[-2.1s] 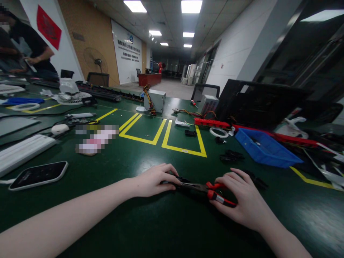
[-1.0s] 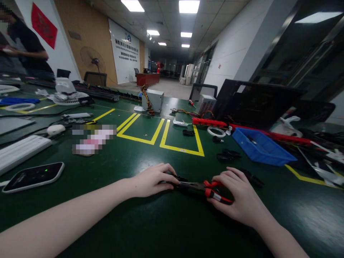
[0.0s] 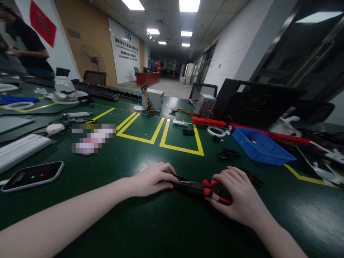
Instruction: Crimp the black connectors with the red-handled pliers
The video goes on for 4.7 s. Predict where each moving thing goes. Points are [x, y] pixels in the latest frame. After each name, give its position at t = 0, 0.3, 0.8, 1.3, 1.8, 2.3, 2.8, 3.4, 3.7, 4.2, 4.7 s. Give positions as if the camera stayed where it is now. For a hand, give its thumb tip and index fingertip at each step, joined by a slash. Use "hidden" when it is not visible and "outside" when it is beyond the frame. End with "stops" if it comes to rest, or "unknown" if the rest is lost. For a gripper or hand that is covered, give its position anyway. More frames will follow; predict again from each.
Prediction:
right hand: [210, 194]/[211, 180] [208, 197]/[208, 183] [206, 198]/[204, 188] [206, 198]/[205, 188] [209, 198]/[208, 184] [209, 197]/[208, 180] [208, 198]/[207, 182] [208, 198]/[207, 181] [210, 196]/[209, 178] [210, 191]/[211, 174] [214, 193]/[209, 178]

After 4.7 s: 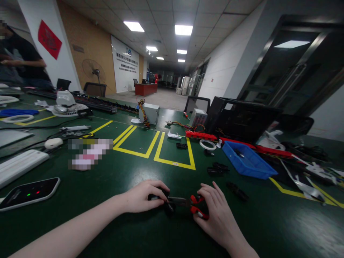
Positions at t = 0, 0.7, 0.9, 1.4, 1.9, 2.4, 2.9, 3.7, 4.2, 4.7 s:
red-handled needle-nose pliers: [192, 204] [190, 189] [194, 188] [189, 185] [190, 183] [192, 184] [193, 184] [190, 187] [188, 188] [187, 190]
black plastic connector: [167, 200] [168, 198] [170, 198] [170, 199] [170, 197] [172, 194] [170, 188] [169, 191] [170, 194] [169, 194]
left hand: [162, 203]/[168, 204] [160, 198]/[171, 201] [161, 202]/[171, 201] [174, 222]/[173, 202] [172, 209]/[174, 199] [174, 207]/[177, 191] [173, 198]/[175, 180] [174, 206]/[179, 186] [173, 207]/[176, 192] [175, 209]/[178, 191]
right hand: [201, 207]/[196, 193] [192, 192]/[186, 184] [185, 189]/[188, 185] [190, 179]/[189, 182] [192, 178]/[188, 179] [195, 178]/[190, 177] [196, 178]/[191, 180] [193, 181]/[188, 181] [191, 181]/[186, 183] [189, 183]/[186, 187]

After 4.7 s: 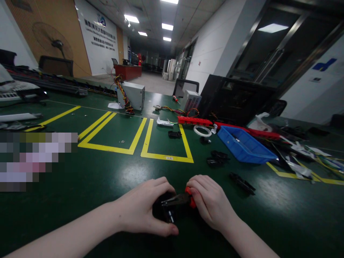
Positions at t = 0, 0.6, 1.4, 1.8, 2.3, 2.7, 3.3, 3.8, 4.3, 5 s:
red-handled needle-nose pliers: [190, 197] [191, 195] [189, 197] [190, 195] [191, 194] [193, 193] stops
black plastic connector: [166, 209] [166, 207] [166, 204] [164, 196] [164, 199] [165, 196] [164, 192] stops
left hand: [176, 234]/[177, 200] [179, 240]/[176, 200] [176, 232]/[175, 191] [171, 216]/[171, 190] [172, 218]/[170, 192] [176, 215]/[175, 190] [173, 206]/[172, 186] [173, 203]/[172, 183] stops
right hand: [192, 187]/[187, 191] [194, 185]/[187, 189] [179, 197]/[187, 196] [180, 195]/[189, 193] [183, 198]/[186, 188] [192, 190]/[188, 184] [194, 185]/[190, 183] [194, 184]/[189, 184] stops

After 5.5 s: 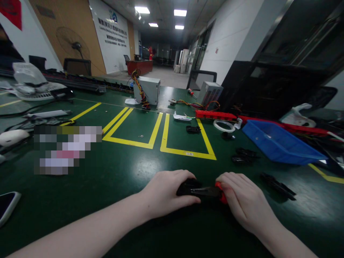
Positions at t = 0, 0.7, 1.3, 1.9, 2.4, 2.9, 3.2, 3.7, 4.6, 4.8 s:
left hand: [199, 202]/[197, 182] [198, 200]/[197, 183] [197, 199]/[197, 183] [197, 197]/[197, 183] stops

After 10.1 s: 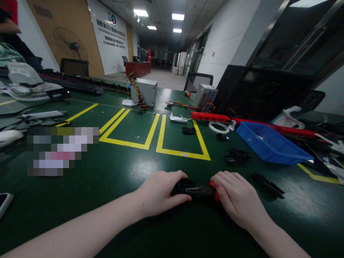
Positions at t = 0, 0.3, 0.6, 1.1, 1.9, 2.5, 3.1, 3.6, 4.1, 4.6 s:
red-handled needle-nose pliers: [214, 191] [214, 190] [214, 190] [216, 189] [215, 189] [214, 190] [216, 187] [214, 178] [217, 178] [215, 185]
left hand: [189, 198]/[189, 184] [190, 198]/[188, 184] [190, 199]/[189, 185] [192, 198]/[189, 181] [190, 197]/[188, 180] [190, 198]/[188, 182] [189, 197]/[189, 181] [193, 203]/[174, 177] [194, 205]/[174, 176] [187, 213]/[189, 172]
right hand: [214, 181]/[212, 186] [215, 181]/[212, 185] [216, 182]/[211, 185] [217, 182]/[212, 184] [216, 181]/[213, 185] [214, 182]/[211, 186] [215, 179]/[213, 182] [214, 174]/[213, 171] [211, 184]/[216, 172] [210, 189]/[212, 176]

